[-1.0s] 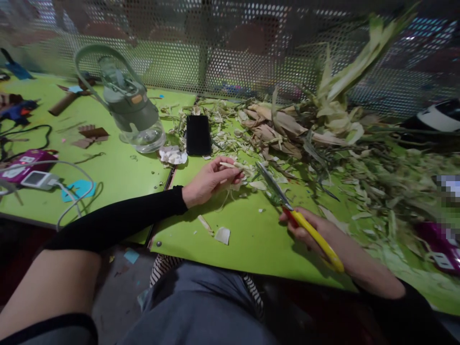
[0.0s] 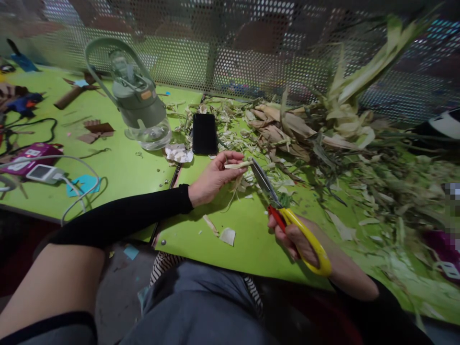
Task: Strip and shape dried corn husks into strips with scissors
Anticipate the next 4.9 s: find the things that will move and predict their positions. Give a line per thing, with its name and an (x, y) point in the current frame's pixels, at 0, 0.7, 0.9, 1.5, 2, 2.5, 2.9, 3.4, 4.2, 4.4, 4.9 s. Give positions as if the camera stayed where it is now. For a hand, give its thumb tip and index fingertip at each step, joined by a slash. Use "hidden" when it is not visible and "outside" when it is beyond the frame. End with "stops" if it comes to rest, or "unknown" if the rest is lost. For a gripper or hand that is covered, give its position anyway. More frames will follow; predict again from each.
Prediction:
scissors with red and yellow handles: (282, 216) (284, 224) (283, 224) (283, 221) (279, 226) (282, 225) (284, 224) (299, 198) (319, 200) stops
small pale corn husk piece: (238, 166) (239, 169) (238, 169) (240, 174) (240, 174) (242, 170) (240, 172) (243, 173) (259, 191) stops
left hand: (246, 169)/(241, 158) (247, 172)/(243, 164) (247, 172)/(243, 163) (249, 178)/(244, 167) (248, 177)/(244, 167) (245, 171)/(243, 166) (248, 176)/(245, 167) (250, 175)/(251, 168) (262, 186)/(252, 185) (262, 186)/(252, 185) (260, 185)/(251, 181)

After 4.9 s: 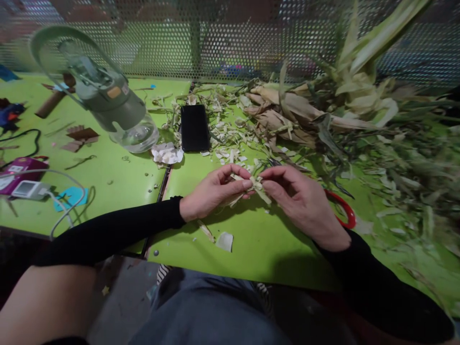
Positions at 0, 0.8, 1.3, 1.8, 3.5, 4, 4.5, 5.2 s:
scissors with red and yellow handles: (322, 196) (322, 196) (322, 196) (322, 196) (301, 217) (291, 208) (289, 210) (282, 245)
small pale corn husk piece: (255, 185) (247, 188) (247, 180) (250, 179) (230, 160) (236, 161) (237, 164) (232, 170)
left hand: (255, 183)/(246, 179) (262, 196)/(248, 184) (255, 186)/(248, 173) (250, 181)/(244, 179) (241, 159)/(232, 160) (242, 166)/(234, 162) (242, 169)/(235, 164) (246, 170)/(231, 164)
right hand: (255, 181)/(255, 179) (250, 188)/(254, 192) (252, 181)/(256, 183) (255, 174)/(257, 171) (311, 231)/(277, 235) (303, 221)/(275, 233) (303, 228)/(281, 233) (311, 280)/(273, 280)

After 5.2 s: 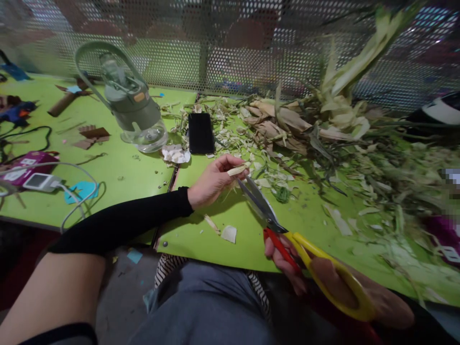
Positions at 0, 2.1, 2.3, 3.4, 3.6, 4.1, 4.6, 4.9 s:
scissors with red and yellow handles: (283, 233) (305, 181) (309, 179) stops
small pale corn husk piece: (238, 170) (236, 156) (240, 139) (258, 121) (247, 102) (241, 127) (240, 124) (243, 126)
left hand: (250, 170)/(237, 164) (245, 157)/(239, 157) (253, 141)/(244, 143) (258, 104)/(258, 106) (247, 92)/(246, 95) (241, 121)/(243, 115) (249, 113)/(246, 117) (250, 123)/(248, 123)
right hand: (309, 255)/(275, 265) (304, 180)/(315, 185) (281, 159)/(279, 156) (255, 128)/(250, 146) (236, 153)/(240, 165) (226, 179)/(235, 180) (232, 176)/(235, 177) (237, 160)/(243, 165)

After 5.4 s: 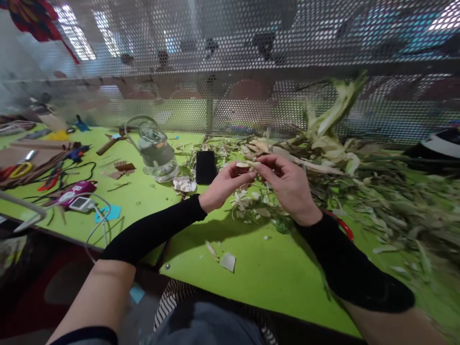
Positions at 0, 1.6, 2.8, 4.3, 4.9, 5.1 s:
scissors with red and yellow handles: (334, 219) hidden (312, 227) hidden (319, 219) (311, 216)
small pale corn husk piece: (247, 165) (248, 173) (256, 185) (251, 183) (237, 160) hidden
left hand: (256, 172)/(251, 169) (257, 177)/(252, 178) (265, 192)/(259, 192) (256, 188)/(254, 187) (238, 163)/(236, 151) (226, 156)/(231, 146)

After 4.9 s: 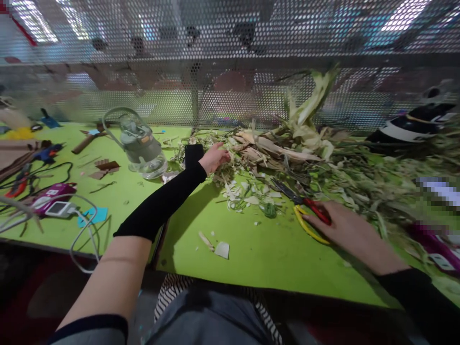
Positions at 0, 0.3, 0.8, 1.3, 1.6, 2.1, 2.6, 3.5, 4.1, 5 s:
black smartphone: (193, 154) (193, 154) (193, 154) (195, 159) (195, 157) (226, 181) stops
left hand: (227, 155)/(225, 142) (215, 148)/(220, 138) (193, 156)/(199, 157) (192, 155)/(192, 155) (191, 151)/(196, 156) (223, 186)/(226, 176) (223, 194)/(227, 177) (217, 201)/(229, 180) stops
right hand: (303, 210)/(311, 211) (291, 206)/(295, 205) (247, 202)/(247, 201) (207, 161)/(207, 165) (201, 156)/(202, 161) (240, 183)/(235, 176) (240, 188)/(236, 178) (247, 200)/(236, 194) (236, 219)/(227, 209) (241, 213)/(229, 189)

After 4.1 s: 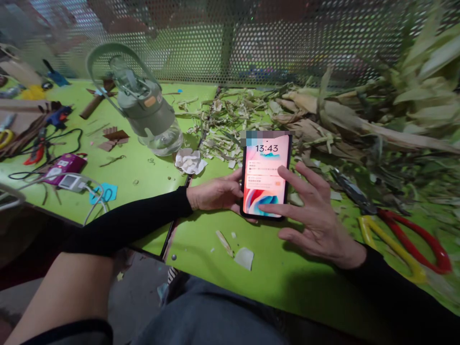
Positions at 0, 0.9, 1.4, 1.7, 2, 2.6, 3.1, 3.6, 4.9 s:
black smartphone: (266, 175) (266, 178) (266, 178) (267, 180) (266, 180) (263, 174) (261, 172) (259, 169) (222, 124)
left hand: (242, 197)/(264, 167) (241, 200)/(265, 168) (241, 199)/(266, 168) (242, 201)/(266, 169) (243, 201)/(265, 169) (239, 194)/(264, 165) (239, 192)/(263, 163) (243, 191)/(260, 160) (206, 135)/(205, 114)
right hand: (270, 226)/(257, 209) (280, 222)/(265, 184) (274, 220)/(259, 179) (261, 216)/(250, 176) (257, 216)/(249, 180) (265, 228)/(254, 192) (311, 230)/(274, 182) (320, 215)/(284, 177) (311, 204)/(277, 175)

